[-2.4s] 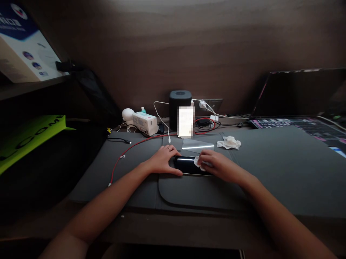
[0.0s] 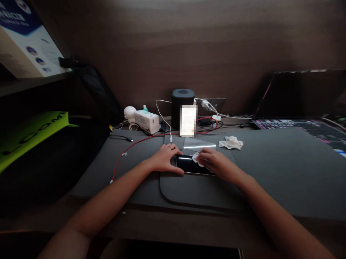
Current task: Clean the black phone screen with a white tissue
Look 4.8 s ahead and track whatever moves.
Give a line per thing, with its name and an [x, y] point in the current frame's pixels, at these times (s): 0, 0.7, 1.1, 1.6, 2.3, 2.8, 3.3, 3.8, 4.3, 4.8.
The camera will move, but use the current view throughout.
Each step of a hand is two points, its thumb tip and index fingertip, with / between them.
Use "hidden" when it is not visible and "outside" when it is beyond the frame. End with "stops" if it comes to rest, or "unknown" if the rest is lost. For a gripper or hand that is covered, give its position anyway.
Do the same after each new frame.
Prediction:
white tissue: [197, 158] [183, 158] [186, 159] [178, 159] [200, 168] [184, 156] [196, 167] [186, 157] [193, 166] [185, 155]
right hand: [197, 161]/[196, 164] [186, 168]/[180, 165] [190, 164]/[185, 166] [184, 166]/[176, 164] [203, 171]/[202, 176] [193, 163]/[183, 163] [200, 170]/[199, 174] [192, 164]/[184, 164] [198, 171]/[195, 174] [189, 166]/[182, 162]

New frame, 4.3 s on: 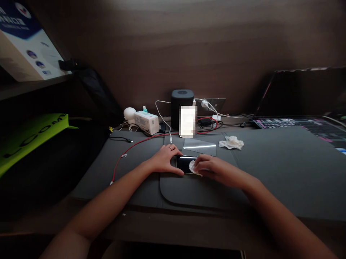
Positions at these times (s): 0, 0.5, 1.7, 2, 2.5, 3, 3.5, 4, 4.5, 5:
white tissue: [193, 167] [185, 156] [190, 167] [200, 159] [191, 166] [188, 156] [201, 164] [181, 164] [202, 159] [188, 169]
right hand: [198, 171]/[195, 175] [189, 166]/[182, 163] [195, 171]/[193, 176] [203, 164]/[201, 167] [197, 171]/[195, 175] [192, 166]/[186, 163] [203, 167]/[204, 171] [189, 172]/[183, 176] [205, 162]/[203, 166] [194, 172]/[191, 176]

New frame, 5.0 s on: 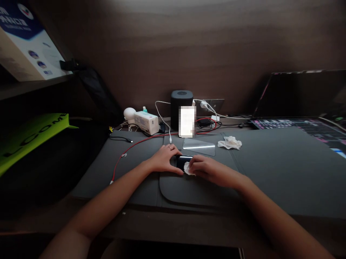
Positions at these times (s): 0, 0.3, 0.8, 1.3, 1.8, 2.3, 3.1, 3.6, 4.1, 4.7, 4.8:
white tissue: [188, 168] [205, 166] [179, 159] [202, 159] [183, 166] [189, 158] [181, 163] [204, 164] [183, 166] [186, 160] [181, 162]
right hand: [194, 172]/[191, 176] [208, 167]/[209, 173] [185, 168]/[175, 165] [207, 164]/[205, 168] [188, 171]/[184, 175] [193, 164]/[187, 165] [186, 171]/[180, 172] [205, 167]/[207, 171] [187, 171]/[187, 175] [189, 162]/[190, 167] [184, 166]/[183, 170]

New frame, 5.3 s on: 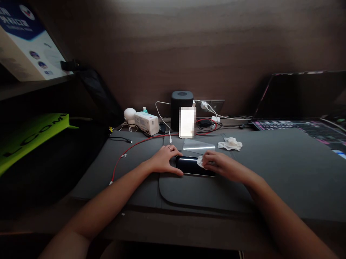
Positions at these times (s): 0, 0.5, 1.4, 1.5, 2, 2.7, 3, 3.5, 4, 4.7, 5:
white tissue: [201, 162] [186, 165] [191, 169] [183, 168] [188, 157] [174, 160] [204, 164] [252, 167] stops
right hand: [202, 164]/[205, 169] [189, 168]/[189, 172] [197, 173]/[196, 175] [189, 171]/[189, 173] [193, 159]/[194, 164] [180, 163]/[181, 166] [209, 165]/[211, 171] [217, 153]/[214, 146] [206, 154]/[203, 141] [204, 153]/[202, 139] [204, 154]/[204, 146]

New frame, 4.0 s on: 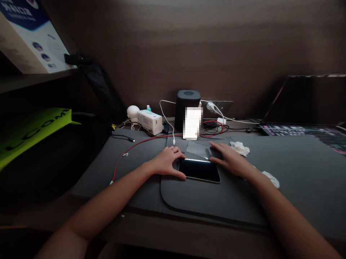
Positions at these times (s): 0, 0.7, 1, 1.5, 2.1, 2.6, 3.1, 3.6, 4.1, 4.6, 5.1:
clear glass screen protector: [201, 150] [202, 150] [202, 151] [203, 150] [203, 150] [203, 150] [212, 157] [196, 167] stops
right hand: [210, 158]/[208, 144] [208, 157]/[207, 141] [209, 157]/[208, 149] [208, 157]/[208, 147] [209, 158]/[206, 145] [205, 158]/[203, 140] [209, 151]/[207, 147] [208, 176]/[196, 169] [207, 181]/[195, 171] [204, 181]/[195, 168] [205, 181]/[196, 168]

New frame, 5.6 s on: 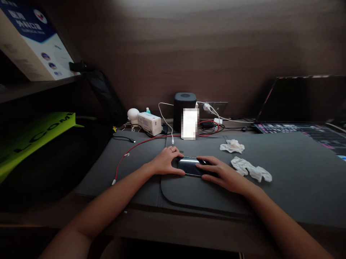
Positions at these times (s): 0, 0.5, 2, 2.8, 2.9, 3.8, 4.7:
white tissue: [251, 169] [251, 169] [224, 166] [201, 164] [201, 163] [206, 170] [206, 167]
right hand: [203, 176]/[194, 165] [203, 176]/[194, 166] [223, 164]/[224, 167] [206, 173]/[198, 167] [206, 171]/[198, 166] [207, 171]/[201, 171] [206, 168]/[202, 167]

